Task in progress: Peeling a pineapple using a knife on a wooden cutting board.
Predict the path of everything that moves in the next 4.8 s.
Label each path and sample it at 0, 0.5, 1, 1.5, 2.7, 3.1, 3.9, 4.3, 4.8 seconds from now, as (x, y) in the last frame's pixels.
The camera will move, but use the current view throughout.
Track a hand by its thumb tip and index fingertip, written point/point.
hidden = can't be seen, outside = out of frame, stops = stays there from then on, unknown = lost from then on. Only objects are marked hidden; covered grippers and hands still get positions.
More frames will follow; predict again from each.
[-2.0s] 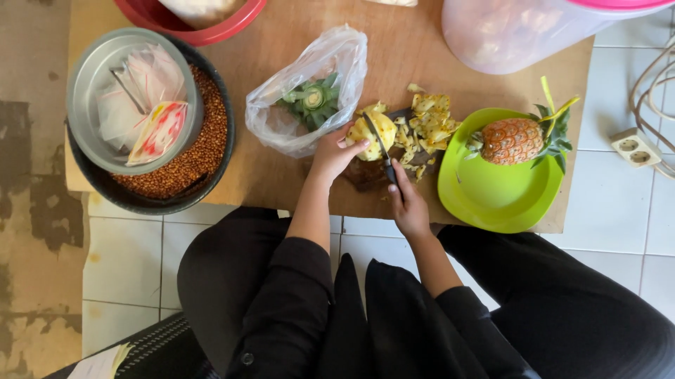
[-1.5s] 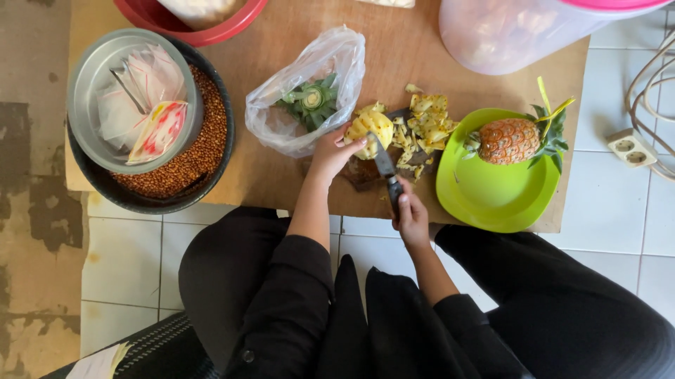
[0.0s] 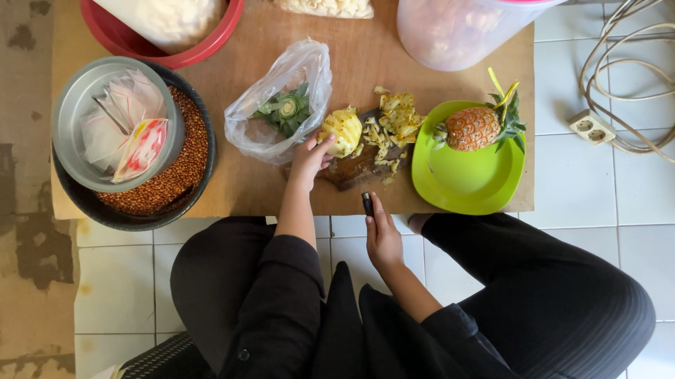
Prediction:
black-handled knife: (366, 196) (364, 184) (349, 181) (361, 196) (360, 165) (360, 166) (368, 180) (366, 177) (369, 173)
left hand: (335, 134)/(319, 132) (330, 131)/(316, 122) (329, 133)/(316, 117) stops
right hand: (369, 217)/(373, 192) (368, 209)/(372, 183) (354, 208)/(359, 179) (364, 218)/(369, 193) (370, 186)/(368, 164) (368, 187)/(366, 166) (378, 197)/(375, 178) (376, 197)/(374, 176) (380, 193)/(379, 172)

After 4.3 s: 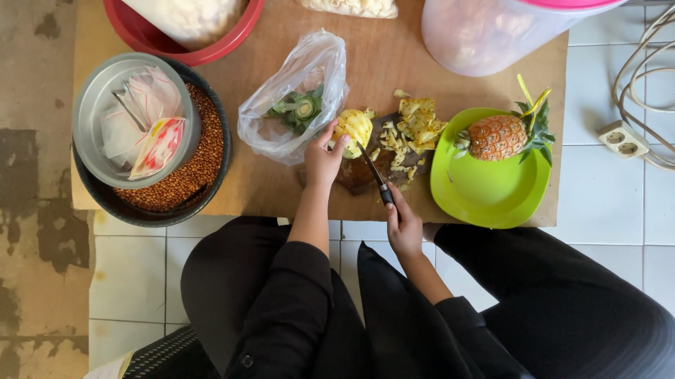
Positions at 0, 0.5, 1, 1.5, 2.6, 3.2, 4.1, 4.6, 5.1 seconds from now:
black-handled knife: (381, 183) (383, 180) (379, 183) (380, 189) (383, 193) (398, 191) (391, 197) (397, 195) (384, 195)
left hand: (349, 136)/(336, 119) (350, 137)/(336, 120) (350, 137)/(336, 121) (350, 138)/(337, 122) (356, 140)/(342, 124) (366, 149)/(352, 128) stops
right hand: (390, 204)/(389, 183) (394, 201)/(394, 179) (389, 204)/(387, 184) (393, 203)/(385, 189) (386, 212)/(390, 190) (398, 218)/(407, 194) (391, 219)/(398, 196) (394, 222)/(406, 200) (389, 220)/(394, 199)

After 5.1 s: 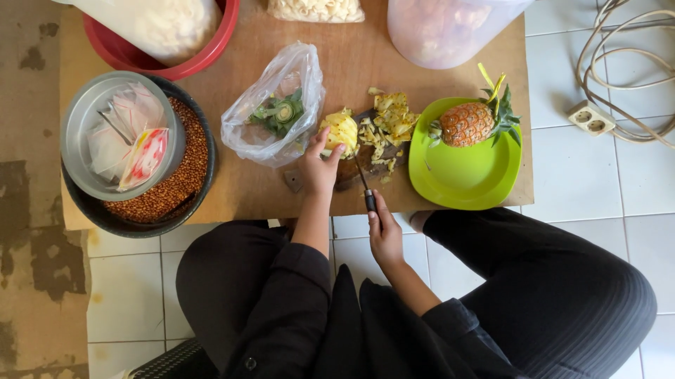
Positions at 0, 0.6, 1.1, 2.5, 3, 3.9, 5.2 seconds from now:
black-handled knife: (366, 188) (368, 187) (374, 184) (363, 192) (387, 179) (375, 183) (368, 187)
right hand: (373, 213)/(375, 192) (371, 213)/(376, 190) (376, 208)/(381, 185) (367, 216)/(372, 195) (389, 202)/(396, 179) (379, 198)/(373, 214) (377, 205)/(372, 217)

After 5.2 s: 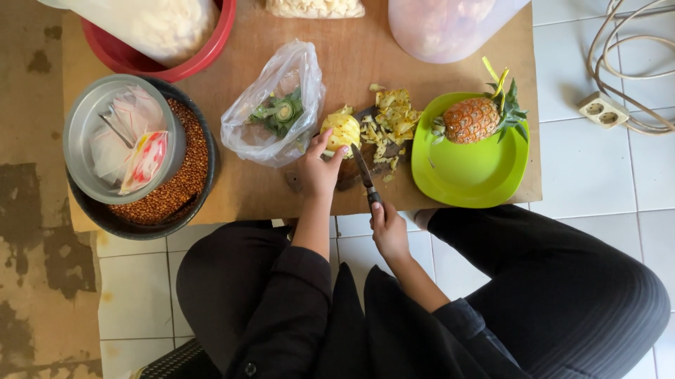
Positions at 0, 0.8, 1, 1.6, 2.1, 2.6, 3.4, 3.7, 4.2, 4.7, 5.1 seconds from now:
peeled yellow pineapple: (341, 134) (340, 134) (341, 133) (341, 134) (337, 135) (346, 140) (345, 143) (349, 142) (359, 140) stops
black-handled knife: (369, 185) (374, 183) (377, 185) (371, 194) (391, 173) (386, 163) (374, 167) (381, 179) (386, 184) (383, 183) (381, 177)
left hand: (348, 149)/(332, 130) (347, 148)/(331, 130) (348, 149)/(332, 130) (346, 147)/(329, 129) (342, 149)/(325, 132) (328, 142)/(323, 141) (333, 158)/(324, 141) (338, 157)/(327, 138) (350, 153)/(338, 132) (350, 150)/(340, 129) (349, 144)/(339, 125)
right hand: (378, 203)/(374, 216) (383, 199)/(382, 209) (380, 203)/(388, 208) (375, 208)/(383, 214) (396, 187)/(401, 188) (391, 178)/(397, 181) (377, 184)/(389, 179) (388, 197)/(395, 179) (394, 202)/(400, 185) (391, 203)/(398, 186) (387, 194)/(393, 178)

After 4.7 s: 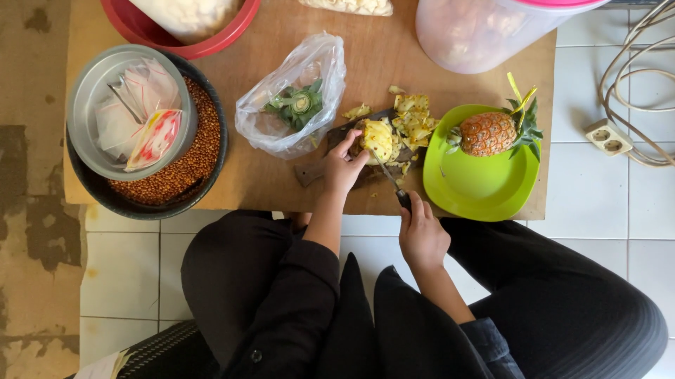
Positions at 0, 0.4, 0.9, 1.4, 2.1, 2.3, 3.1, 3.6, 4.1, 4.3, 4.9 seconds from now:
black-handled knife: (398, 188) (395, 182) (397, 187) (402, 185) (400, 181) (396, 178) (392, 181) (388, 170) stops
right hand: (403, 209)/(412, 194) (399, 200)/(407, 184) (402, 206)/(411, 192) (411, 200)/(413, 191) (412, 193)/(409, 189) (404, 189)/(398, 184) (403, 191)/(393, 204) (400, 179)/(387, 190) (400, 184)/(383, 189) stops

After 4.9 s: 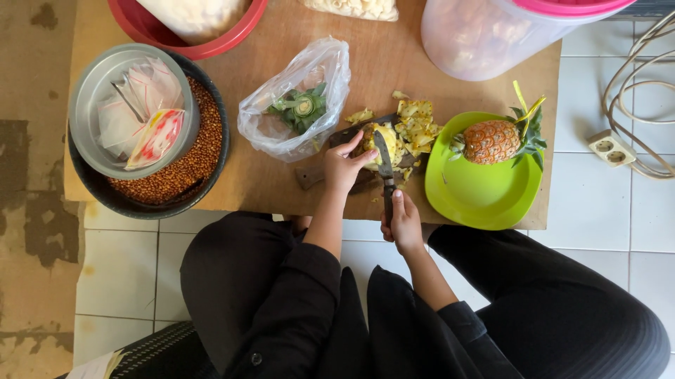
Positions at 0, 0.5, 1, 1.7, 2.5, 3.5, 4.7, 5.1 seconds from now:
peeled yellow pineapple: (380, 145) (378, 148) (368, 146) (373, 147) (378, 145) (377, 146) (373, 149) (362, 149)
black-handled knife: (388, 178) (387, 175) (418, 168) (389, 199) (384, 163) (401, 183) (387, 195) (412, 183)
left hand: (379, 154)/(360, 131) (377, 147)/(358, 133) (357, 143)/(346, 134) (372, 149)/(348, 144) (379, 146)/(352, 135) (379, 148)/(351, 136) (374, 150)/(350, 136) (354, 146)/(348, 146)
right hand: (400, 190)/(382, 197) (398, 188)/(385, 198) (420, 192)/(432, 169) (389, 224)/(399, 202) (365, 191)/(393, 177) (396, 199)/(389, 196) (395, 207)/(376, 214) (403, 197)/(410, 193)

